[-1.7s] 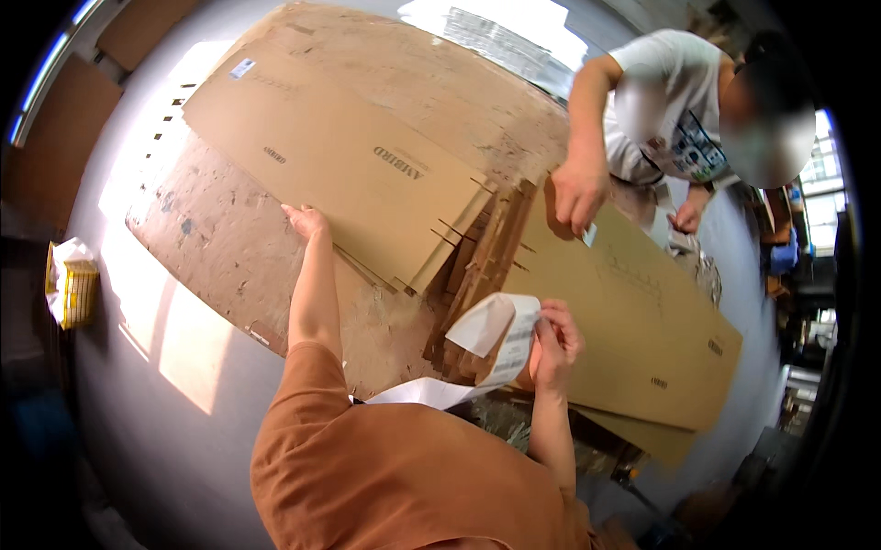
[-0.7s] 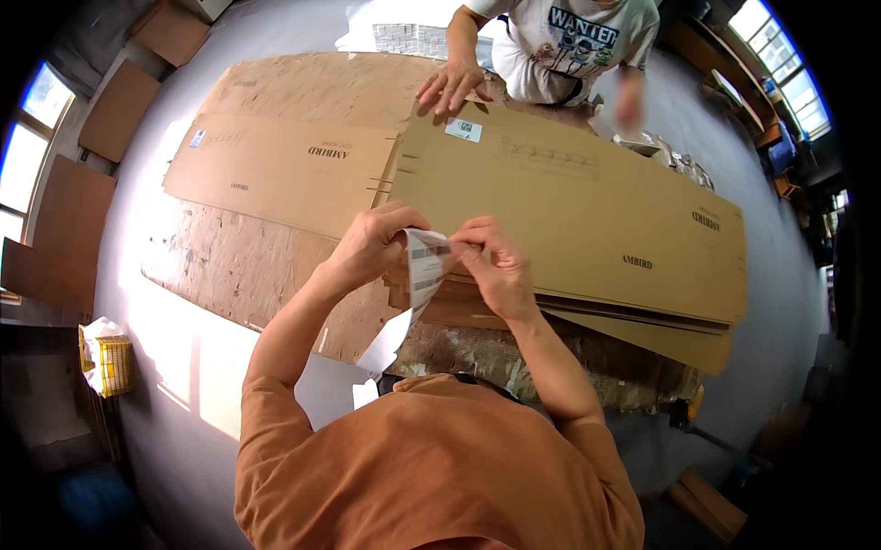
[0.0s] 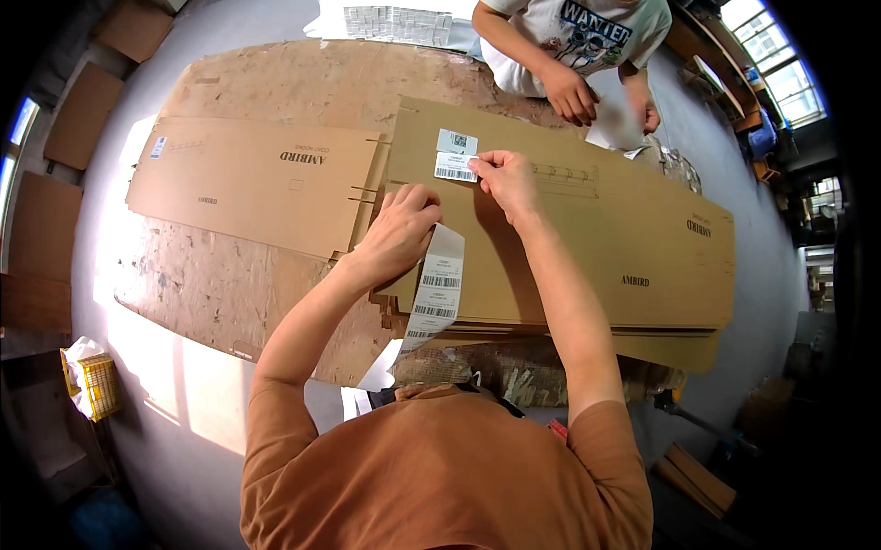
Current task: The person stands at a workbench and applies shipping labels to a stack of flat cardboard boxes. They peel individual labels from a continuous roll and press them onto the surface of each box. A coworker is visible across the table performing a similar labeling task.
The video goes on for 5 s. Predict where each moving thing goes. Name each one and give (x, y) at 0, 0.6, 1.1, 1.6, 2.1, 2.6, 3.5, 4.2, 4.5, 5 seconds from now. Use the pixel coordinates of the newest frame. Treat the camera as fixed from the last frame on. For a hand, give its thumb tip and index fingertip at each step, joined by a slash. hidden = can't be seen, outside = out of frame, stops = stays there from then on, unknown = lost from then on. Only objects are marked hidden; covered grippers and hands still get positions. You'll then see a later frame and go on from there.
long white strip of barcode labels: (438, 286) (441, 282) (432, 313) (423, 426) (345, 397) (264, 393) (440, 296) (432, 272) (471, 323) (490, 324)
flat AMBIRD cardboard box: hidden hidden hidden hidden (572, 234) (572, 234) (572, 234) (593, 226) (595, 228) (568, 222)
white barcode label: hidden hidden (441, 305) (433, 437) (517, 468) (562, 216) (448, 178) stops
left hand: (433, 229)/(432, 224) (442, 210)/(441, 200) (414, 265)/(419, 256) (430, 399)/(423, 391) (249, 385)/(257, 369) (223, 368)/(219, 316) (438, 230)/(439, 220) (460, 221)/(450, 207) (481, 305)/(474, 300) (488, 298)/(489, 290)
right hand: (469, 161)/(471, 164) (465, 161)/(482, 159) (457, 307)/(462, 256) (450, 413)/(442, 394) (523, 421)/(527, 422) (579, 216)/(580, 180) (461, 169)/(480, 139) (693, 283)/(704, 283) (711, 293)/(722, 294) (727, 276)/(725, 284)

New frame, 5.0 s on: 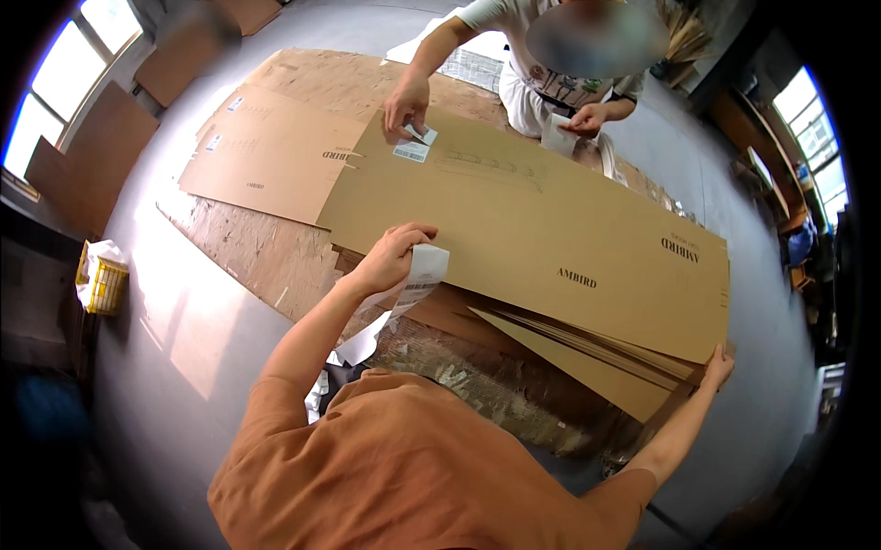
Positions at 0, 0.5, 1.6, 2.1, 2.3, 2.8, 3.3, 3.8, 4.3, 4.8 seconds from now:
long white strip of barcode labels: (417, 279) (422, 337) (333, 235) (207, 236) (203, 237) (267, 228) (363, 242) (377, 228) (397, 244) (399, 239)
flat AMBIRD cardboard box: (537, 234) (537, 230) (369, 134) (275, 133) (281, 143) stops
white barcode label: hidden hidden hidden hidden hidden (333, 249) (393, 270) (402, 269) (459, 194) (452, 184)
left hand: (420, 253)/(424, 249) (423, 279)/(454, 316) (313, 159)/(327, 159) (184, 195)/(207, 188) (183, 190)/(212, 184) (269, 165)/(292, 167) (379, 195)/(386, 204) (393, 184)/(398, 192) (391, 186)/(392, 184) (405, 187)/(407, 167)
right hand: (721, 344)/(719, 354) (742, 339)/(741, 337) (541, 271)/(547, 270) (313, 187)/(320, 184) (318, 206)/(333, 200) (287, 227)/(288, 198) (384, 230)/(385, 216) (394, 218)/(398, 207) (452, 159)/(454, 158) (449, 155)/(448, 156)

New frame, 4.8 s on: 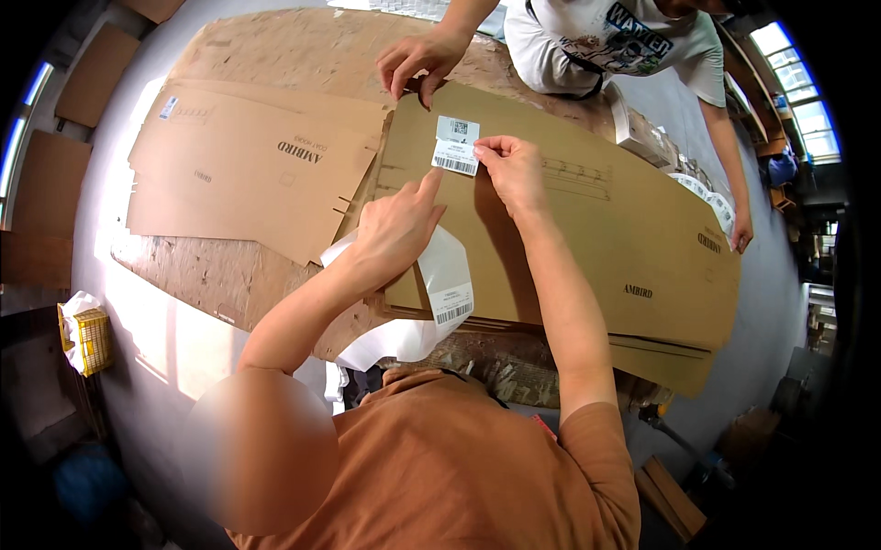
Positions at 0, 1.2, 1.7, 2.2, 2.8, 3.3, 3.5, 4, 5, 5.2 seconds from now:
long white strip of barcode labels: (447, 282) (358, 325) (385, 408) (444, 330) (465, 285) (464, 279) (463, 279) (437, 290) (479, 322) (508, 362)
white barcode label: (456, 157) (167, 100) (167, 100) (167, 100) (167, 100) (167, 100) (167, 100) hidden hidden hidden
white barcode label: hidden (375, 351) (388, 411) (451, 323) (476, 151) stops
left hand: (440, 210)/(434, 178) (307, 221)/(308, 207) (396, 377)/(399, 362) (451, 301)/(435, 291) (438, 228)/(443, 218) (444, 209)/(454, 198) (448, 207)/(456, 191) (445, 239)/(456, 218) (493, 296)/(498, 291) (524, 343)/(539, 320)
right hand: (477, 148)/(475, 147) (394, 353)/(389, 284) (414, 406)/(408, 366) (486, 317)/(491, 305) (493, 145)/(493, 147) (489, 145)/(487, 147) (482, 147)/(486, 148) (647, 236)/(660, 235) (750, 333)/(748, 337) (778, 356)/(773, 350)

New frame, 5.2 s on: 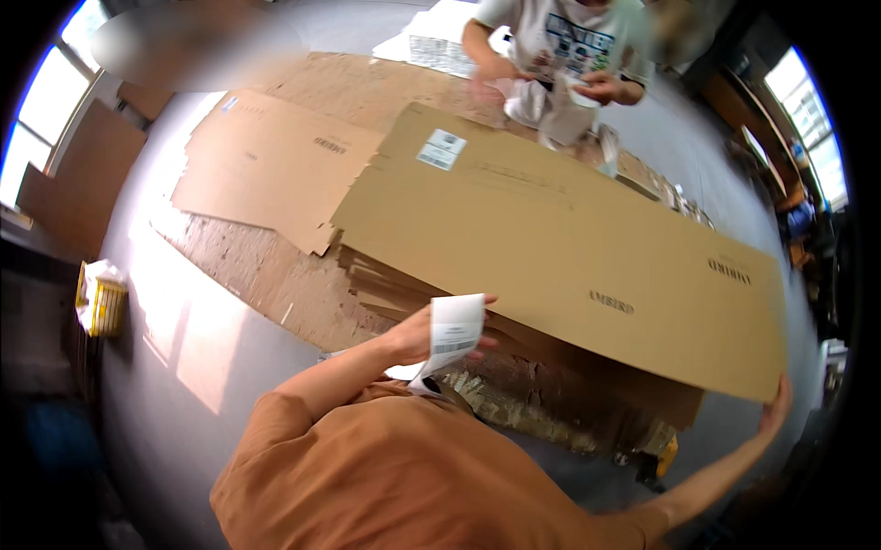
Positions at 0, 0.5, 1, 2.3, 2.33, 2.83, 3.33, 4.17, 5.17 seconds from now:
long white strip of barcode labels: (453, 333) (282, 248) (162, 301) (203, 238) (200, 230) (168, 207) (242, 292) (361, 254) (402, 238)
flat AMBIRD cardboard box: (557, 247) (398, 158) (277, 152) (273, 163) stops
white barcode label: hidden hidden hidden hidden hidden hidden hidden (364, 224) (424, 150)
left hand: (466, 310)/(489, 298) (254, 193)/(263, 173) (131, 296)/(129, 280) (212, 225)/(223, 214) (213, 219)/(225, 205) (177, 101)/(185, 73) (232, 103)/(250, 67) (380, 228)/(375, 212) (400, 184)/(405, 178)
right hand: (785, 377)/(779, 372) (605, 319)/(610, 303) (323, 203)/(347, 192) (233, 262)/(241, 207) (236, 254)/(244, 199) (165, 268)/(176, 193) (239, 282)/(239, 282) (390, 222)/(393, 212) (437, 149)/(441, 153)

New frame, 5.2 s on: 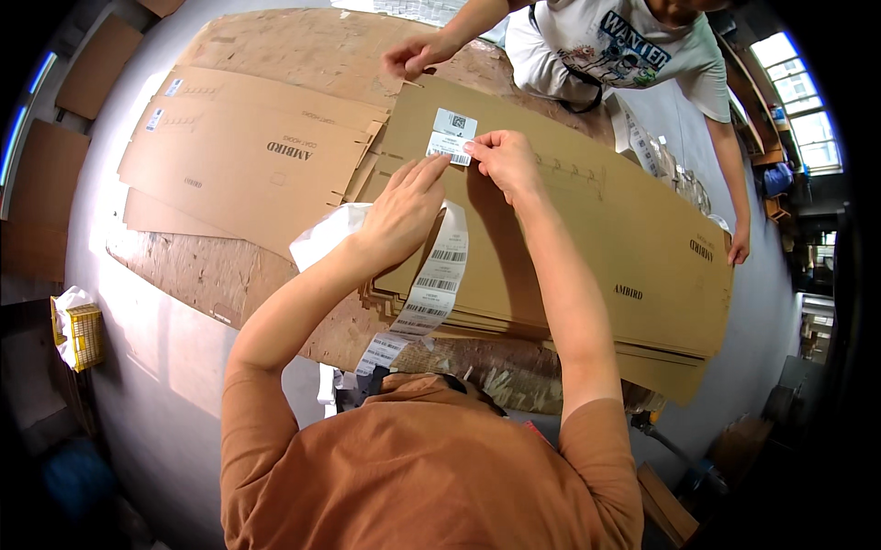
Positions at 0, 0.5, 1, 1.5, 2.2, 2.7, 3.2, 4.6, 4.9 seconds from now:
long white strip of barcode labels: (440, 268) (441, 271) (442, 269) (433, 272) (405, 368) (436, 308) (449, 287) (439, 336) (469, 338)
white barcode label: hidden hidden hidden hidden (412, 365) (529, 212) (480, 155) (518, 157) (518, 157)
left hand: (430, 200)/(435, 191) (437, 206)/(443, 193) (436, 200)/(442, 183) (426, 211)/(430, 201) (420, 341)/(410, 326) (432, 256)/(437, 250) (459, 234)/(463, 222) (459, 312)/(478, 307) (471, 313)/(493, 308)
right hand: (464, 145)/(468, 149) (464, 144)/(467, 148) (460, 144)/(468, 151) (476, 191)/(484, 169) (428, 356)/(426, 330) (544, 214)/(539, 215) (494, 150)/(494, 155) (632, 336)/(636, 330) (635, 354)/(641, 350)

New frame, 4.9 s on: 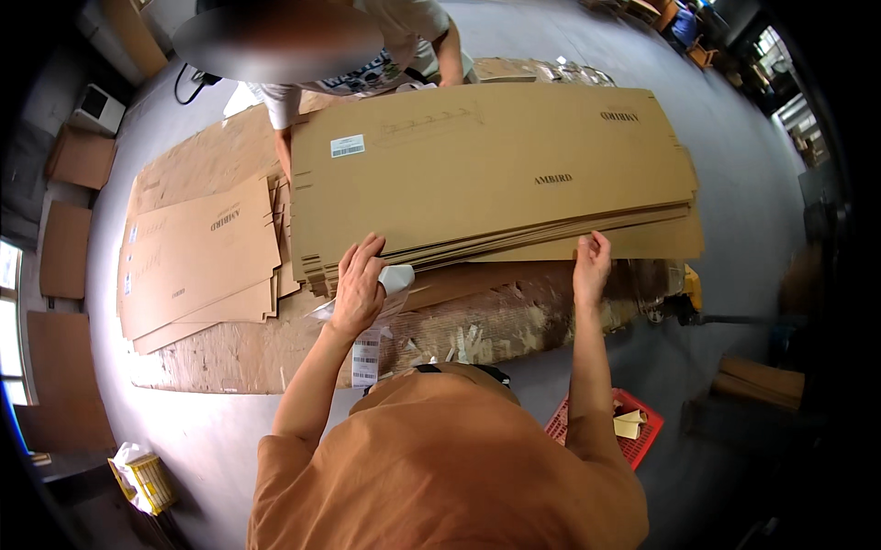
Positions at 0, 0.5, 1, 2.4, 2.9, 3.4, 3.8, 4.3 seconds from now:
long white strip of barcode labels: (379, 302) (386, 316) (398, 319) (398, 296) (377, 339) (385, 343) (426, 298) (447, 278)
flat AMBIRD cardboard box: (489, 162) (489, 162) (489, 158) (487, 170) (484, 164) (493, 162) (470, 171) (487, 160)
stack of flat cardboard boxes: (491, 186) (491, 186) (496, 184) (494, 201) (488, 198) (521, 187) (503, 198) (511, 250)
left hand: (369, 282)/(382, 267) (382, 283)/(391, 266) (368, 280)/(381, 263) (372, 258)/(378, 248) (347, 310)/(347, 298) (361, 320)/(364, 310) (400, 263)/(408, 250) (422, 245)/(432, 228)
right hand: (582, 237)/(590, 232) (586, 239)/(591, 230) (660, 204)/(675, 208) (687, 203)/(690, 232) (645, 191)/(668, 188) (677, 191)/(691, 188) (679, 180)/(684, 192) (738, 172)/(731, 170)

